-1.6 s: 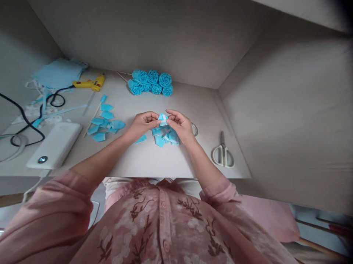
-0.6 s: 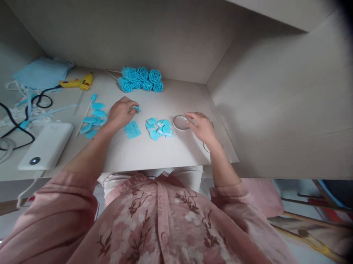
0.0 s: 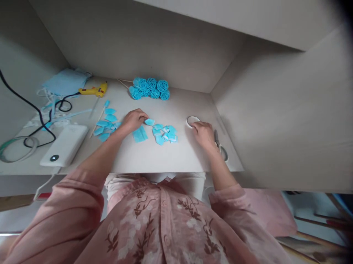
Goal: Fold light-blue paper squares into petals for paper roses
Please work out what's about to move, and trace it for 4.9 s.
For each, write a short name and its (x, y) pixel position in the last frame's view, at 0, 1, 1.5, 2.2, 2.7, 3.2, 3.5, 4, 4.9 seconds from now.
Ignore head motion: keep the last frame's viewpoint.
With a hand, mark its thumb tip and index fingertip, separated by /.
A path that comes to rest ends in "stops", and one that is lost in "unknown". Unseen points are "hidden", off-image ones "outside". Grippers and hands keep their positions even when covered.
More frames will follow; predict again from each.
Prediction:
light-blue paper square with white back: (140, 135) (140, 135) (140, 135) (142, 135) (156, 131) (169, 119) (166, 113) (161, 114) (160, 116)
left hand: (144, 117)/(148, 118) (148, 114)/(149, 116) (144, 108)/(147, 107) (143, 139)/(143, 137) (152, 128)/(149, 129) (162, 112)/(162, 115) (167, 115)/(167, 118) (160, 115)/(159, 121) (161, 117)/(157, 123)

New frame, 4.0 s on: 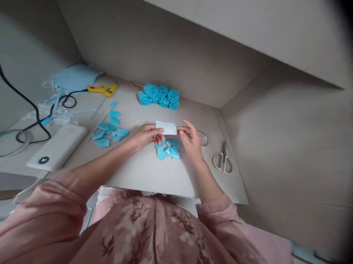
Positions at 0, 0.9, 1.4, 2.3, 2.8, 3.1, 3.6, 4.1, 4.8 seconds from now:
light-blue paper square with white back: (167, 128) (165, 130) (166, 130) (169, 130) (168, 130) (168, 130) (167, 128) (170, 131) (177, 127)
left hand: (166, 130)/(163, 135) (166, 131)/(161, 136) (166, 132)/(162, 137) (168, 131)/(163, 138) (166, 135)/(162, 138) (164, 133)/(160, 137) (164, 133)/(161, 135) (166, 136)/(162, 138) (156, 126)/(161, 123)
right hand: (181, 132)/(181, 121) (172, 137)/(169, 136) (172, 136)/(171, 136) (174, 135)/(176, 123) (174, 134)/(176, 123) (171, 137)/(175, 121) (172, 136)/(176, 120) (171, 137)/(175, 119) (176, 131)/(181, 117)

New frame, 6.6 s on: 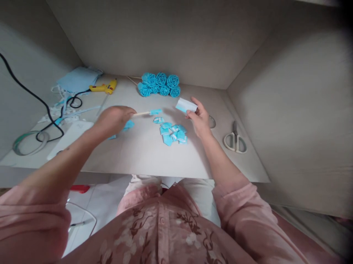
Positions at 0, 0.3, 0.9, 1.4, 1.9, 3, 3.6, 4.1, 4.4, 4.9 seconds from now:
light-blue paper square with white back: (186, 106) (186, 107) (185, 107) (184, 107) (184, 105) (184, 106) (172, 113) (172, 119) (171, 118) (173, 117)
wooden stick with blue bud: (140, 115) (105, 101) (102, 110) stops
pile of light-blue petals: (126, 126) (126, 126) (126, 126) (120, 123) (135, 115) (133, 117) stops
left hand: (131, 114)/(135, 116) (98, 102)/(100, 102) (104, 108)/(103, 101) (129, 129)/(117, 109) (144, 120)/(140, 105) (177, 126)/(179, 121) (169, 115)/(165, 119) (169, 119)/(161, 125) (165, 118)/(168, 120) (168, 117)/(162, 123)
right hand: (186, 109)/(189, 97) (186, 110)/(189, 98) (185, 112)/(188, 98) (184, 111)/(188, 97) (185, 110)/(188, 97) (185, 109)/(187, 98) (178, 115)/(176, 105) (176, 117)/(176, 116) (177, 117)/(175, 115) (183, 110)/(180, 112)

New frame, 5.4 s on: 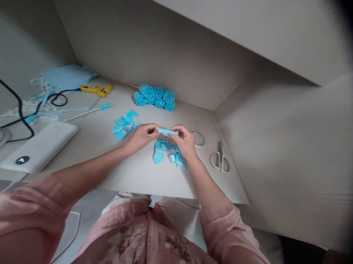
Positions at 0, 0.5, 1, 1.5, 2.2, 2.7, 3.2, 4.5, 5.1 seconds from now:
light-blue paper square with white back: (168, 132) (165, 131) (165, 130) (161, 129) (164, 133) (166, 130) (153, 128) hidden hidden
thin white tape roll: (198, 139) (198, 139) (198, 139) (198, 139) (198, 139) (198, 139) (196, 138) (167, 124) (164, 124)
white-handled scissors: (220, 159) (220, 159) (220, 159) (220, 159) (220, 159) (220, 159) (220, 159) (215, 154) (191, 157)
left hand: (162, 132)/(159, 135) (161, 131)/(158, 134) (160, 126)/(158, 126) (160, 129)/(160, 122) (158, 123)/(159, 115) (162, 130)/(163, 121) (149, 126)/(155, 116) (163, 130)/(163, 133) (156, 121)/(162, 127)
right hand: (170, 133)/(169, 131) (170, 133)/(169, 133) (171, 129)/(171, 126) (169, 130)/(168, 126) (167, 133)/(168, 119) (169, 131)/(171, 119) (195, 133)/(194, 131) (213, 155)/(220, 153) (203, 160)/(177, 150)

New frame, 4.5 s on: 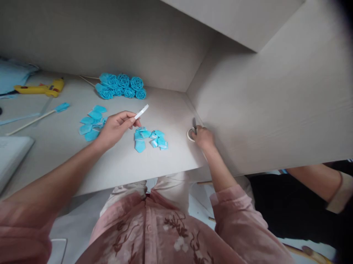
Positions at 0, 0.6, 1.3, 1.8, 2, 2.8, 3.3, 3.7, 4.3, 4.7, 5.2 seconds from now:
thin white tape roll: (141, 112) (136, 112) (138, 116) (145, 118) (146, 118) (146, 119) (138, 116) (145, 121) (142, 122) (137, 132) (153, 116)
white-handled scissors: (194, 131) (166, 135) (150, 141) (149, 136) (152, 136) (142, 157) (155, 146) (153, 141) (158, 145) (152, 157) (169, 167)
left hand: (137, 119)/(139, 122) (127, 110)/(136, 116) (130, 112)/(142, 119) (138, 124)/(143, 131) (139, 126)/(144, 132) (141, 124)/(143, 126) (131, 114)/(139, 124) (138, 124)/(137, 135) (130, 114)/(142, 134) (138, 134)/(141, 143) (159, 126)/(155, 131)
right hand: (191, 132)/(198, 129) (178, 136)/(156, 134) (166, 134)/(140, 146) (163, 128)/(139, 141) (165, 129)/(145, 142) (144, 164)/(133, 162) (162, 143)/(145, 151) (159, 138)/(144, 147) (163, 139)/(149, 153) (155, 158)/(145, 166) (169, 180)/(159, 160)

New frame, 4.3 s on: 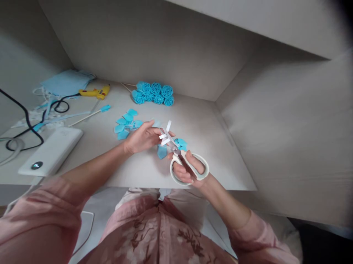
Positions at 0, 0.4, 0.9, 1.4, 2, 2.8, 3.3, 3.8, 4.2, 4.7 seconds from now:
thin white tape roll: (168, 130) (161, 139) (179, 124) (195, 133) stops
white-handled scissors: (181, 157) (174, 168) (189, 181) (235, 174) (205, 150) stops
left hand: (158, 121)/(165, 141) (162, 141)/(164, 150) (184, 135)/(178, 139) (191, 130)/(195, 125) (172, 142)/(178, 139) (148, 116)/(152, 114) (158, 120)/(162, 126) (156, 122)/(158, 118) (158, 124)/(160, 121) (162, 128)/(162, 116)
right hand: (187, 151)/(170, 161) (176, 169)/(164, 174) (187, 196)/(178, 170) (244, 172)/(225, 166) (213, 142)/(210, 144) (162, 121)/(163, 122) (163, 131)/(160, 131) (170, 127)/(168, 119) (167, 128)/(167, 127) (168, 127)/(168, 128)

